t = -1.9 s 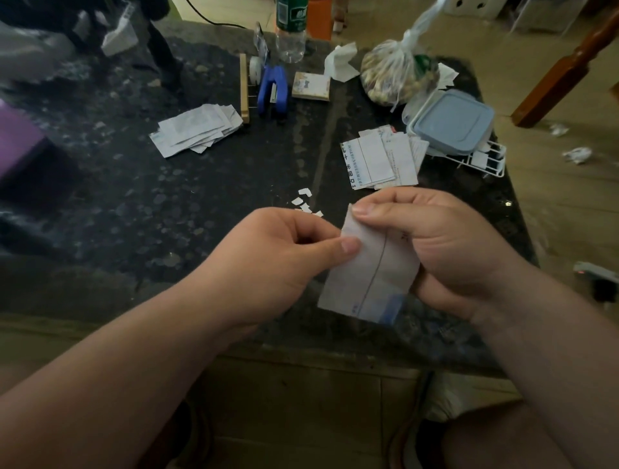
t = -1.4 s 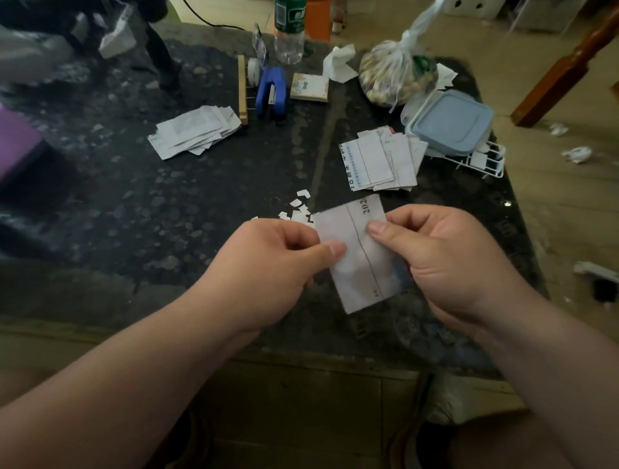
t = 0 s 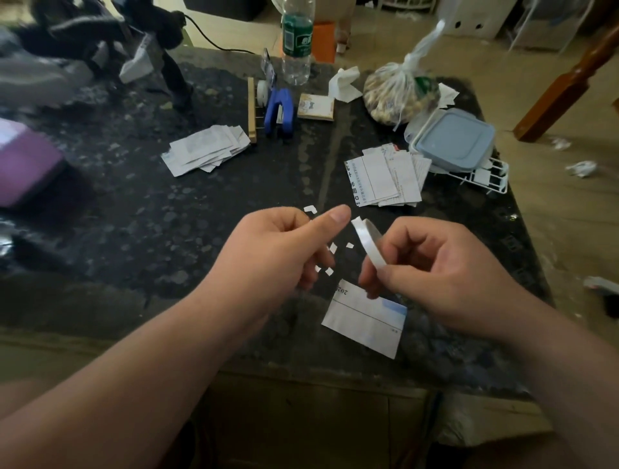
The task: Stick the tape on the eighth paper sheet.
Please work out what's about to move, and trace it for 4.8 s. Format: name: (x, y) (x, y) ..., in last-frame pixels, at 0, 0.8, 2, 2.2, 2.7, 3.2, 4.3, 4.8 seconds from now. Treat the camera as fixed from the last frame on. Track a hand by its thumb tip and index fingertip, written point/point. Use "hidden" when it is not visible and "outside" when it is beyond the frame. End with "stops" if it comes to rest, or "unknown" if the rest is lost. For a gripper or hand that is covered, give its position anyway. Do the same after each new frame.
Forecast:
white double-sided tape roll: (370, 244) (379, 277) (373, 277) (367, 257) (370, 205) (403, 255) hidden hidden
left hand: (352, 214)/(332, 252) (364, 233)/(368, 234) (359, 197)/(366, 213) (356, 181)/(365, 198) (268, 144)/(265, 147) (325, 229)/(330, 239) (323, 239)/(343, 300) unknown
right hand: (370, 270)/(376, 272) (362, 233)/(342, 233) (356, 204)/(343, 219) (355, 193)/(344, 209) (351, 226)/(346, 235) (396, 259)/(397, 227) (379, 220)/(394, 283) (412, 162)/(408, 220)

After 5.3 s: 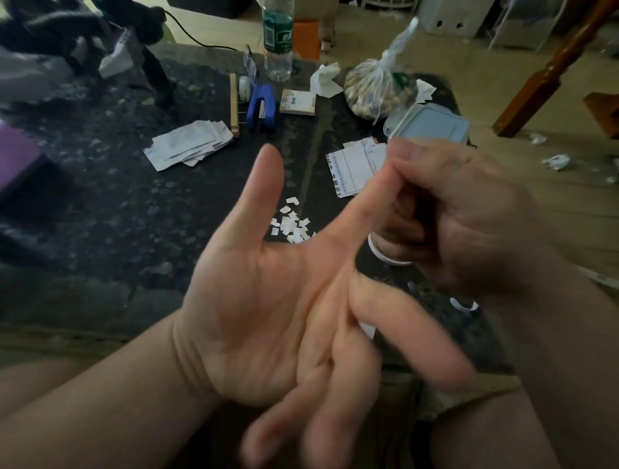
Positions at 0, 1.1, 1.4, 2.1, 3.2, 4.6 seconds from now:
left hand: (250, 111)/(408, 123) (350, 211)/(358, 210) (344, 206)/(356, 211) (352, 242)/(370, 174) (346, 253)/(366, 192) (313, 258)/(377, 201)
right hand: (385, 146)/(405, 206) (372, 179)/(378, 215) (371, 204)/(366, 235) (383, 194)/(359, 210) (369, 207)/(369, 223) (370, 201)/(375, 214)

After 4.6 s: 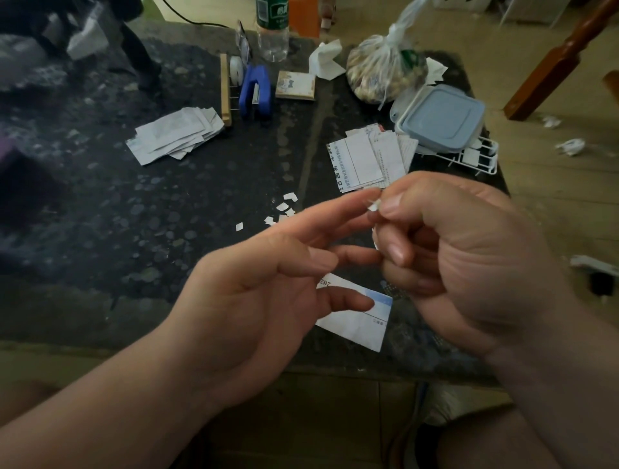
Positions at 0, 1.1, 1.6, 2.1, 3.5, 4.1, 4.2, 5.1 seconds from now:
white paper sheet with '202' print and green patterned back: (358, 317) (358, 317) (358, 317) (358, 317) (359, 259) (344, 264) (332, 255) (373, 298)
small white piece of tape: (373, 206) (359, 214) (331, 228) hidden hidden hidden hidden hidden
left hand: (312, 282)/(391, 208) (320, 260)/(360, 224) (311, 249)/(318, 263) (212, 209)/(237, 239) (329, 305)/(324, 254) (294, 259)/(288, 225) (285, 251)/(280, 220) (314, 291)/(324, 264)
right hand: (382, 209)/(389, 229) (359, 213)/(361, 224) (336, 224)/(338, 233) (303, 221)/(287, 227) (374, 221)/(361, 249) (350, 220)/(337, 272) (344, 260)/(354, 290) (341, 262)/(333, 289)

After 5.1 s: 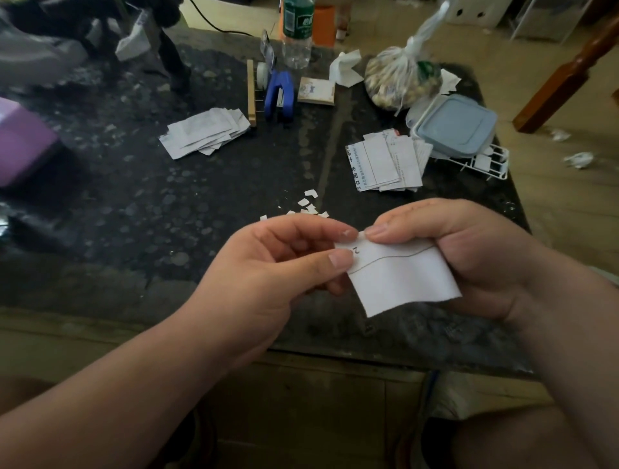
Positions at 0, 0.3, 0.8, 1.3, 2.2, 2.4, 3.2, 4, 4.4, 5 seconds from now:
white paper sheet with '202' print and green patterned back: (399, 274) (407, 271) (410, 281) (404, 268) (327, 217) (325, 232) (344, 261) (330, 285) (327, 281) (318, 272)
left hand: (348, 264)/(359, 240) (339, 276)/(364, 238) (345, 271)/(363, 242) (346, 251)/(347, 253) (321, 242)/(333, 236) (301, 239)/(330, 241) (294, 218)/(346, 243) (325, 233)/(318, 224) (314, 231)/(312, 244) (299, 235)/(302, 235)
right hand: (373, 239)/(369, 260) (383, 235)/(376, 257) (374, 246)/(346, 269) (351, 240)/(340, 274) (321, 239)/(324, 235) (321, 241)/(329, 242) (328, 219)/(334, 236) (340, 222)/(334, 237) (331, 223)/(331, 240) (322, 214)/(317, 231)

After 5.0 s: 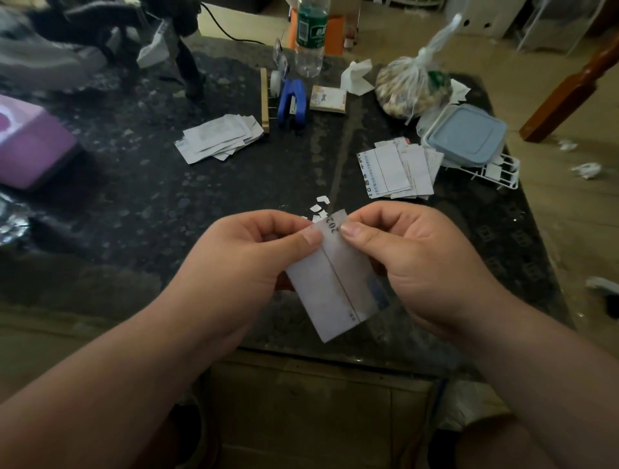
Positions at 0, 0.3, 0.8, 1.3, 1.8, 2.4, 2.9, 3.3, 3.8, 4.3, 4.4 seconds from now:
white paper sheet with '202' print and green patterned back: (335, 278) (259, 244) (173, 197) (147, 187) (175, 202) (315, 232) (382, 218) (376, 201) (368, 255) (371, 277) (371, 278)
white paper sheet with thin crossing lines: (215, 132) (215, 132) (215, 132) (190, 144) (229, 69) (364, 274) (388, 279) (398, 269) (409, 266) (414, 270) (416, 271)
left hand: (319, 241)/(321, 241) (253, 239)/(267, 233) (161, 194)/(160, 182) (136, 178)/(138, 167) (155, 178)/(166, 180) (348, 242)/(341, 232) (378, 246)/(379, 237) (362, 217)/(382, 224) (369, 222)/(391, 233) (371, 204)/(392, 191) (375, 205)/(395, 192)
right hand: (341, 221)/(335, 237) (285, 203)/(275, 222) (198, 149)/(208, 149) (197, 136)/(191, 139) (224, 48)/(222, 52) (364, 242)/(361, 234) (403, 233)/(384, 238) (409, 222)/(391, 222) (416, 222)/(392, 214) (418, 225)/(389, 219) (419, 224)/(388, 222)

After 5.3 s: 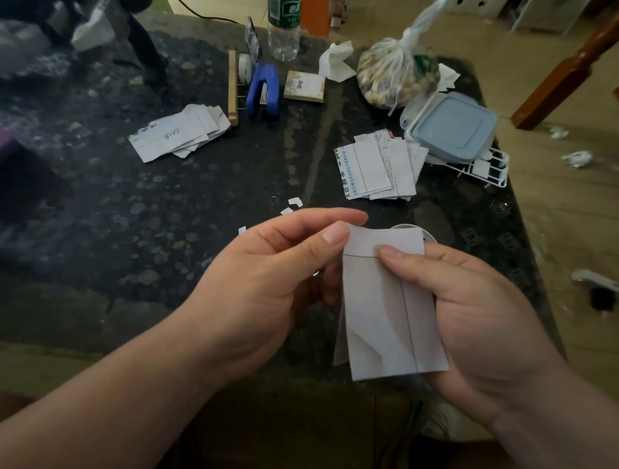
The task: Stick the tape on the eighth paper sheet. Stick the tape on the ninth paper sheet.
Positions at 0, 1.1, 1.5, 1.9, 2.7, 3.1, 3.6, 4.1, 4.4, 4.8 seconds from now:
white paper sheet with '202' print and green patterned back: (340, 343) (362, 263) (379, 252) (386, 216) (379, 258) (370, 279) (368, 285) (351, 290) (352, 290) (335, 258)
white paper sheet with thin crossing lines: (391, 302) (347, 228) (353, 222) (342, 179) (386, 191) (374, 214) (374, 220) hidden hidden hidden
left hand: (350, 234)/(365, 222) (321, 251)/(336, 244) (321, 271)/(343, 262) (341, 259)/(351, 273) (343, 248)/(361, 236) (346, 234)/(359, 242) (338, 233)/(363, 251) (338, 227)/(356, 259) (337, 229)/(358, 263) (327, 226)/(349, 247)
right hand: (387, 257)/(353, 247) (397, 309)/(361, 255) (359, 275)/(339, 246) (387, 237)/(364, 216) (382, 227)/(377, 214) (374, 233)/(375, 220) (370, 239)/(385, 206) (377, 230)/(377, 261) (377, 210)/(395, 251) (360, 245)/(372, 283)

